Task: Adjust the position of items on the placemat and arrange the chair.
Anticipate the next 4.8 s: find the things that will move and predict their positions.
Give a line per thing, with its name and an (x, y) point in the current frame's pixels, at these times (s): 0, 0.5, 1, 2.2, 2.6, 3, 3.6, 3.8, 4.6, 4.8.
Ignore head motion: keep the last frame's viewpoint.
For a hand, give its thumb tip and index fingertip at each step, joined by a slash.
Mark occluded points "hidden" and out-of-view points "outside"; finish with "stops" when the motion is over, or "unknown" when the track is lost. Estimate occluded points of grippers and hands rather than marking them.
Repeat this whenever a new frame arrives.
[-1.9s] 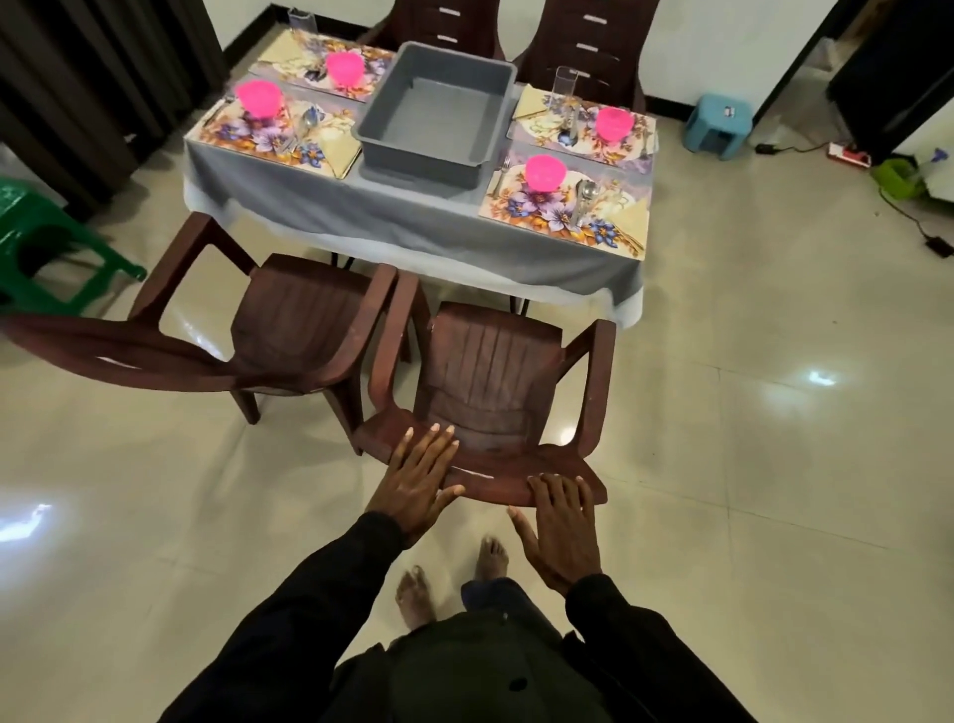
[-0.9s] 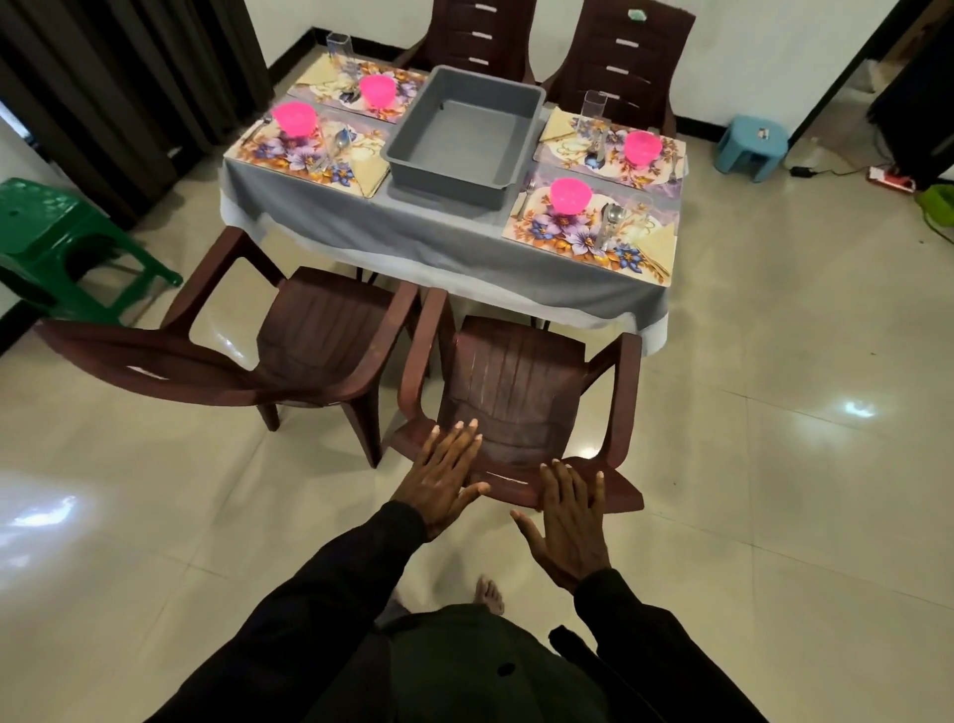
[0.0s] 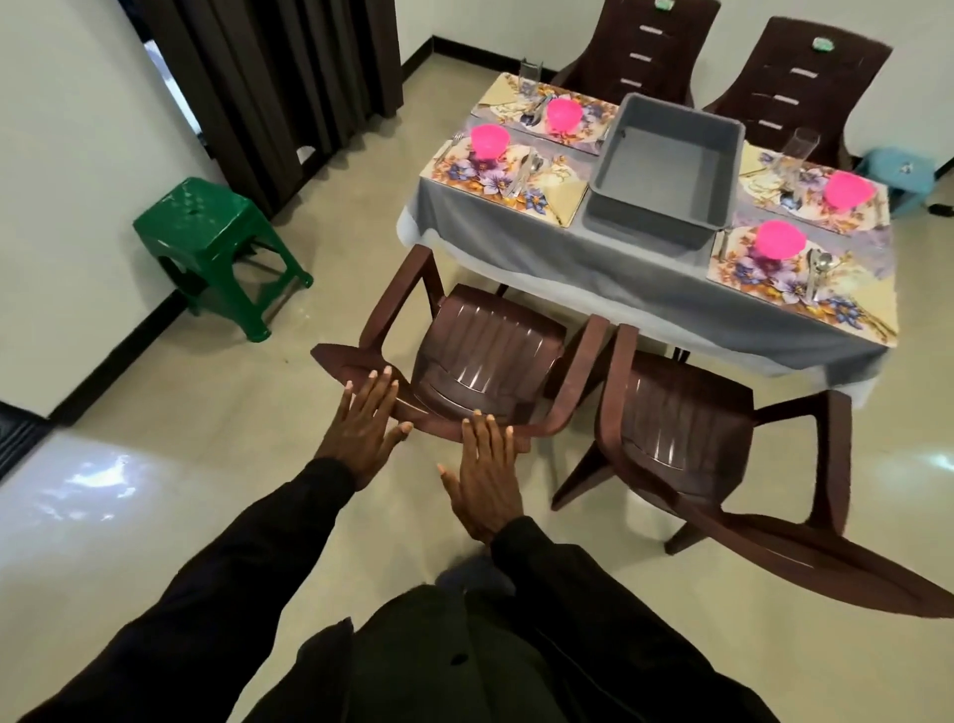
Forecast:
left hand: (405, 422)/(391, 388) (397, 408)/(393, 377) (380, 415)/(394, 383) (313, 312)/(326, 283) (255, 229)/(272, 208) (274, 178)/(290, 160) (355, 89)/(369, 98) (379, 87)/(388, 100) (438, 115)/(460, 117) (444, 111)/(468, 112)
right hand: (439, 462)/(468, 422) (426, 454)/(457, 412) (412, 462)/(460, 426) (340, 322)/(373, 307) (290, 236)/(328, 235) (304, 184)/(341, 193) (379, 102)/(401, 114) (400, 110)/(414, 113) (422, 128)/(442, 148) (419, 131)/(443, 146)

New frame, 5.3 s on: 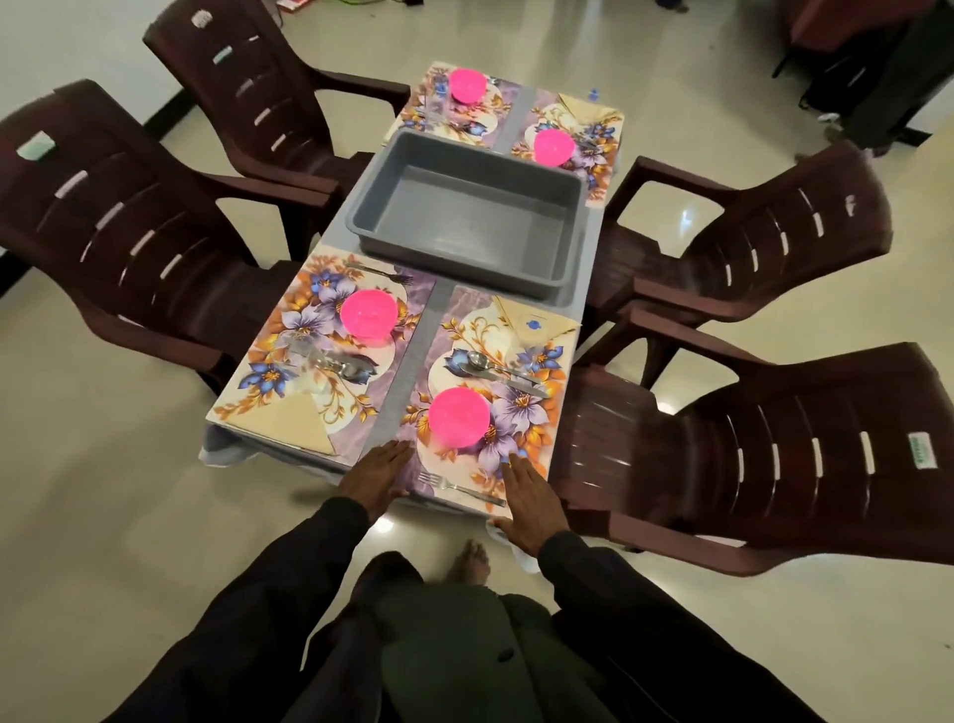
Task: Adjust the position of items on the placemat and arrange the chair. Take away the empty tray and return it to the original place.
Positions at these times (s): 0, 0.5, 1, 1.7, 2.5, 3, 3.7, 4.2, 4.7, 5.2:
left hand: (407, 490)/(410, 443) (399, 479)/(416, 441) (377, 515)/(405, 465) (396, 492)/(412, 452) (397, 502)/(412, 454) (416, 451)/(412, 434) (406, 278)/(400, 280) (372, 189)/(368, 190) (367, 191)/(360, 181) (355, 160)/(357, 147)
right hand: (492, 530)/(508, 470) (506, 541)/(503, 475) (503, 513)/(510, 454) (501, 518)/(509, 456) (500, 524)/(508, 463) (512, 478)/(504, 467) (554, 303)/(546, 296) (568, 236)/(560, 231) (565, 237)/(572, 238) (575, 213)/(579, 220)

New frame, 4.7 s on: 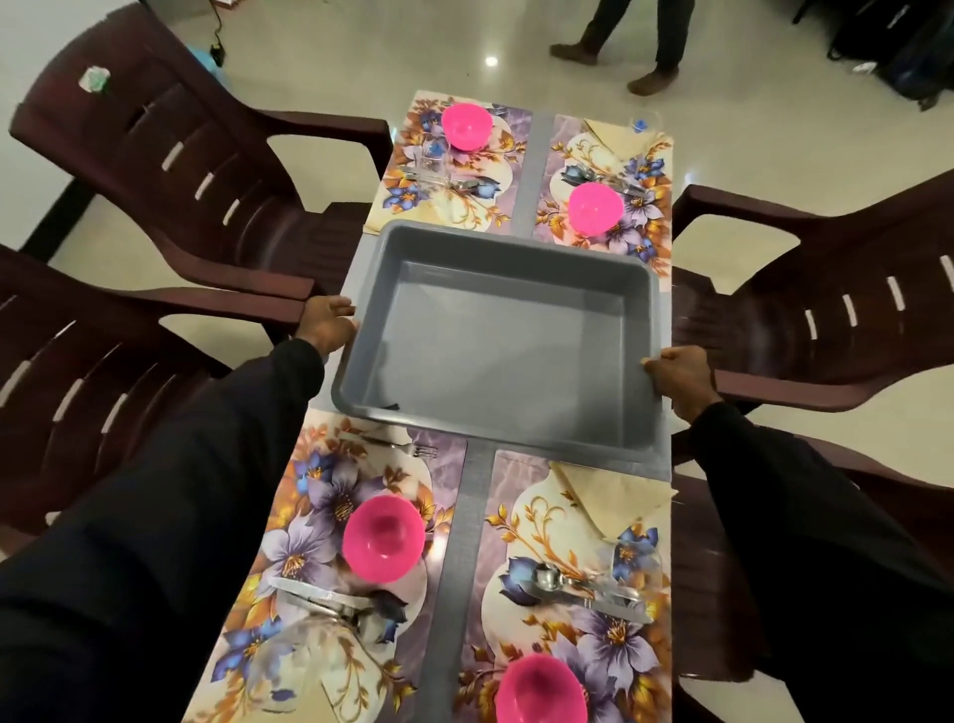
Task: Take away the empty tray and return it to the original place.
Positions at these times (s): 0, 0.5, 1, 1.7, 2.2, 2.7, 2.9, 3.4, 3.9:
gray plastic tray: (501, 340) (498, 326) (338, 421) outside outside outside outside outside outside
left hand: (356, 330)/(343, 310) (334, 309)/(335, 293) outside unknown
right hand: (642, 370)/(656, 377) (660, 346)/(665, 353) (567, 342)/(575, 324) outside outside outside outside outside outside

